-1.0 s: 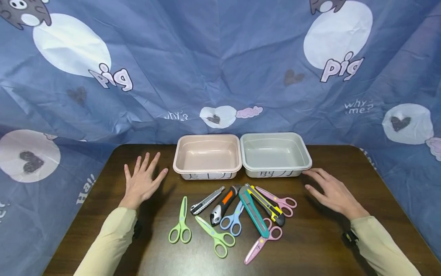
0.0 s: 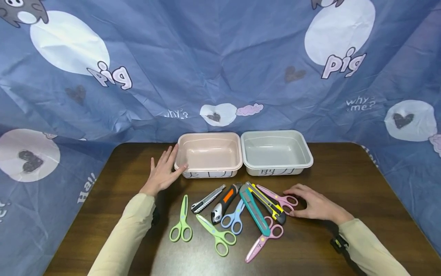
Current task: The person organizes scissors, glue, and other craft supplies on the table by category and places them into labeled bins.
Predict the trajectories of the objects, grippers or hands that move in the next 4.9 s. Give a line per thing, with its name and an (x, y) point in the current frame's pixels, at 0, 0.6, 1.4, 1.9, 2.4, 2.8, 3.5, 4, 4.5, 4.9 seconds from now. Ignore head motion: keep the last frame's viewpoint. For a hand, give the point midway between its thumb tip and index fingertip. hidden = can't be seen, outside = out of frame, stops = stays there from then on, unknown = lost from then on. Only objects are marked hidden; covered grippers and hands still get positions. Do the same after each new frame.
pink scissors: (280, 199) (281, 196) (286, 187) (287, 182) (285, 179) (282, 174) (275, 158) (272, 154) stops
right hand: (280, 200) (281, 198) (287, 190) (290, 186) (288, 182) (284, 178) (277, 162) (274, 156) stops

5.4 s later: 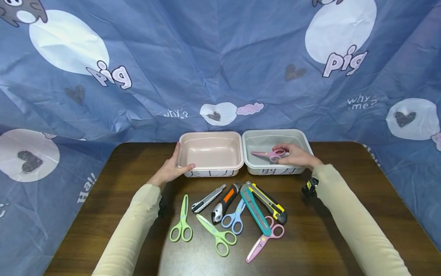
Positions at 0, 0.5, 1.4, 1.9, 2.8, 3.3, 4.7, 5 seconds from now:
right hand: (270, 155) (269, 153) (274, 152) (274, 156) (269, 172) (267, 182) (261, 197) (262, 196)

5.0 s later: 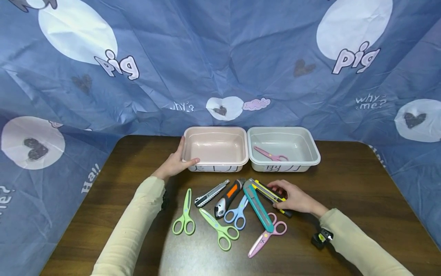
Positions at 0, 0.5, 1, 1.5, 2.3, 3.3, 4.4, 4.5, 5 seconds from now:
yellow and black utility knife: (271, 196) (271, 193) (271, 187) (273, 183) (267, 175) (248, 161) (222, 151) (221, 152) (215, 155)
right hand: (266, 193) (268, 192) (271, 186) (272, 182) (266, 176) (248, 162) (226, 151) (223, 151) (218, 153)

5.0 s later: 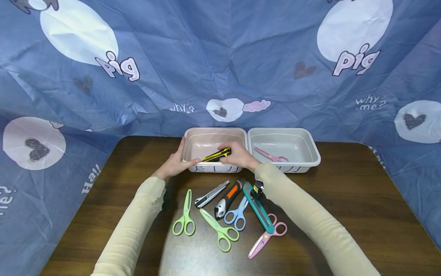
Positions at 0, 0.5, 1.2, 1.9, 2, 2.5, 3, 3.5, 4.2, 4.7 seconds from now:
teal utility knife: (258, 208) (258, 208) (258, 208) (258, 208) (258, 208) (258, 208) (258, 208) (257, 206) (254, 199) (258, 192)
right hand: (218, 154) (218, 155) (227, 158) (243, 174) (245, 177) (253, 185) (256, 194) (253, 200) (251, 200) (258, 193)

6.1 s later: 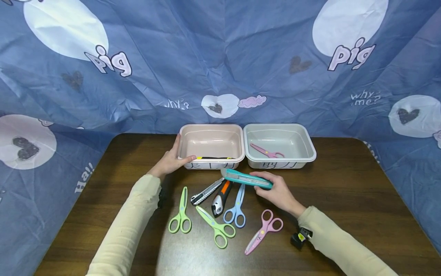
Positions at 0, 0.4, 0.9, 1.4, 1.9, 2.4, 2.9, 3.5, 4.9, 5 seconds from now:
teal utility knife: (247, 179) (246, 176) (243, 170) (240, 159) (234, 149) (225, 146) (214, 146) (212, 150) stops
right hand: (249, 179) (247, 175) (245, 170) (242, 159) (237, 150) (228, 146) (217, 146) (215, 149) (236, 158) (237, 159)

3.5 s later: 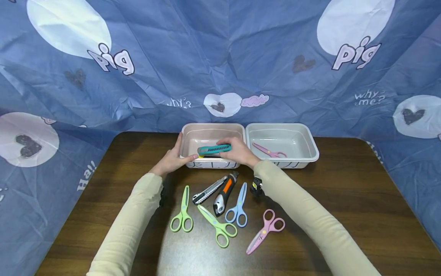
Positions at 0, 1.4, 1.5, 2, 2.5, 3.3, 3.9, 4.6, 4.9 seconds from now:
right hand: (217, 148) (238, 157) (239, 159) (243, 169) (250, 178) (258, 197) (263, 210) (264, 218) (264, 216)

